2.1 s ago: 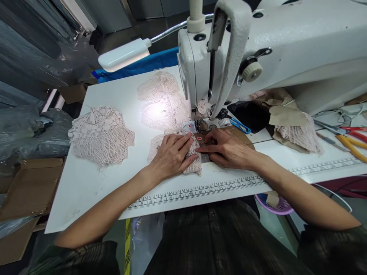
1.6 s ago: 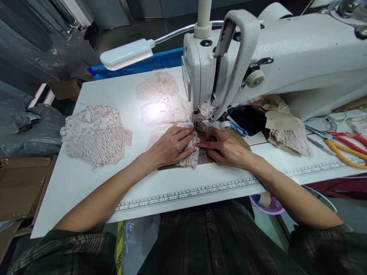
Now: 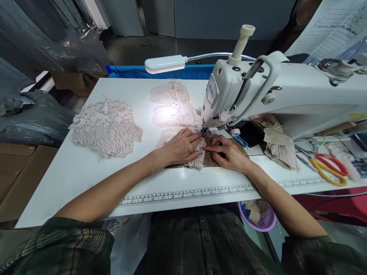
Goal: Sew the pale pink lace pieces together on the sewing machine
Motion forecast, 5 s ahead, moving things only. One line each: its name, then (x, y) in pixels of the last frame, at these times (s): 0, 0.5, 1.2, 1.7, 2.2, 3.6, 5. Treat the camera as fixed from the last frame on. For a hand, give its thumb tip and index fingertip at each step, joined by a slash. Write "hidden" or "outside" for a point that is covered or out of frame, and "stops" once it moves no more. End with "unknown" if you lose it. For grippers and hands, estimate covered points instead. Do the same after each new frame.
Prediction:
pale pink lace piece: (186, 148) (186, 151) (186, 149) (188, 149) (187, 147) (185, 139) (188, 138)
left hand: (202, 153)/(203, 141) (203, 153)/(201, 141) (203, 152)/(202, 141) (203, 152)/(203, 141) (202, 147)/(202, 137) (204, 153)/(205, 152) (203, 160)/(205, 157)
right hand: (213, 154)/(201, 151) (212, 154)/(202, 151) (213, 154)/(201, 151) (212, 155)/(202, 151) (212, 150)/(202, 145) (212, 153)/(211, 152) (218, 161)/(206, 160)

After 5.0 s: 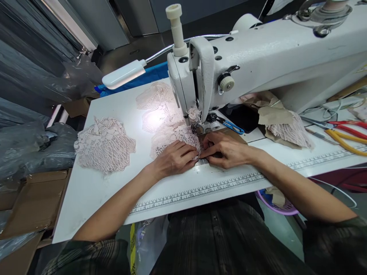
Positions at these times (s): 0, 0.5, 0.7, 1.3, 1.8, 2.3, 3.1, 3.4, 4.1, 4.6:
blue thread snips: (231, 125) (231, 125) (231, 125) (228, 122) (232, 127) (208, 136) (192, 139) (192, 140) (231, 127) (230, 127)
left hand: (195, 159)/(197, 156) (195, 160)/(197, 156) (195, 160)/(197, 157) (193, 157)/(198, 155) (187, 143)/(187, 141) (193, 148)/(187, 134) (190, 146)/(182, 131) (192, 147)/(183, 130) (193, 158)/(195, 156) (196, 161)/(198, 156)
right hand: (210, 157)/(199, 158) (209, 149)/(196, 143) (209, 149)/(196, 143) (220, 129)/(211, 129) (232, 130)/(232, 132) (205, 139)/(211, 151) (192, 142)/(199, 142) (193, 140)/(199, 142) (206, 137)/(200, 137) (206, 146)/(196, 144)

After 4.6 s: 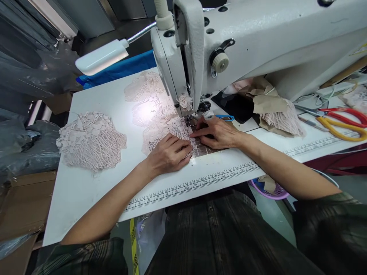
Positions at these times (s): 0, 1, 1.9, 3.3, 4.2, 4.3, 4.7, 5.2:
pale pink lace piece: (168, 136) (163, 133) (161, 125) (158, 118) (162, 138) (162, 138) (162, 136) (162, 135)
left hand: (190, 154)/(192, 149) (190, 152)/(190, 141) (185, 145)/(188, 132) (183, 136)/(183, 123) (167, 126)/(166, 115) (163, 122)/(163, 113) (153, 125)/(163, 116) (157, 126)/(160, 112)
right hand: (200, 139)/(190, 137) (198, 135)/(189, 130) (200, 133)/(189, 131) (208, 120)/(205, 121) (207, 121)/(204, 123) stops

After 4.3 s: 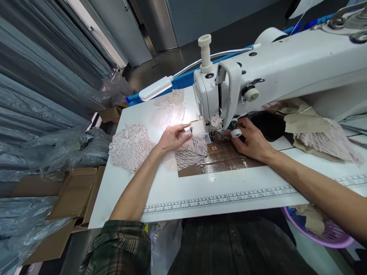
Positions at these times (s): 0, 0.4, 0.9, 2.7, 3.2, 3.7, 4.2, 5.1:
pale pink lace piece: (189, 149) (190, 148) (190, 147) (185, 133) stops
pale pink lace piece: hidden hidden hidden (133, 149) (185, 176) (189, 175) (208, 194) (205, 177)
left hand: (190, 135)/(190, 126) (181, 137)/(190, 129) (184, 138)/(188, 126) (154, 164)/(155, 166) (182, 156)/(179, 157) (184, 163)/(177, 163) (205, 183)/(204, 175) (193, 150)/(195, 150)

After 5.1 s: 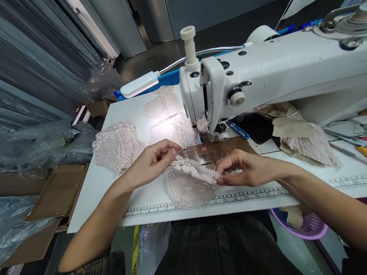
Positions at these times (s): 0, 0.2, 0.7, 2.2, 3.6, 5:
pale pink lace piece: (190, 182) (188, 186) (189, 171) (178, 167) stops
left hand: (179, 153)/(182, 152) (177, 165)/(181, 162) (183, 138)/(180, 135) (200, 169)/(201, 165) (197, 169)/(203, 168) (200, 158)/(202, 148)
right hand: (217, 184)/(218, 190) (219, 185)/(219, 192) (209, 152)/(213, 153) (210, 159)/(205, 158) (213, 160)/(202, 161) (212, 161)/(201, 159)

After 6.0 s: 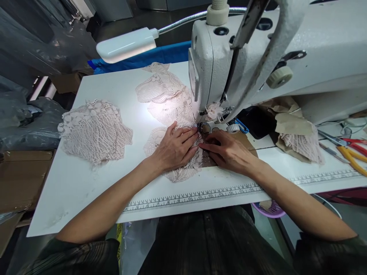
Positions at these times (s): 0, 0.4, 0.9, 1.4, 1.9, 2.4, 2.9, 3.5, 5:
pale pink lace piece: (174, 154) (174, 153) (174, 153) (175, 149) (176, 146) (175, 142) (174, 141) (174, 141) (171, 135)
left hand: (197, 148)/(201, 137) (197, 149)/(200, 137) (198, 149)/(200, 137) (197, 142)/(198, 131) (196, 141)/(194, 129) (197, 155)/(198, 154) (200, 154)/(200, 155) (199, 162)/(201, 159) (199, 152)/(199, 142)
right hand: (210, 151)/(199, 149) (210, 150)/(198, 149) (210, 151)/(197, 148) (210, 145)/(195, 139) (219, 139)/(211, 130) (219, 140)/(209, 132) (211, 146)/(200, 138) stops

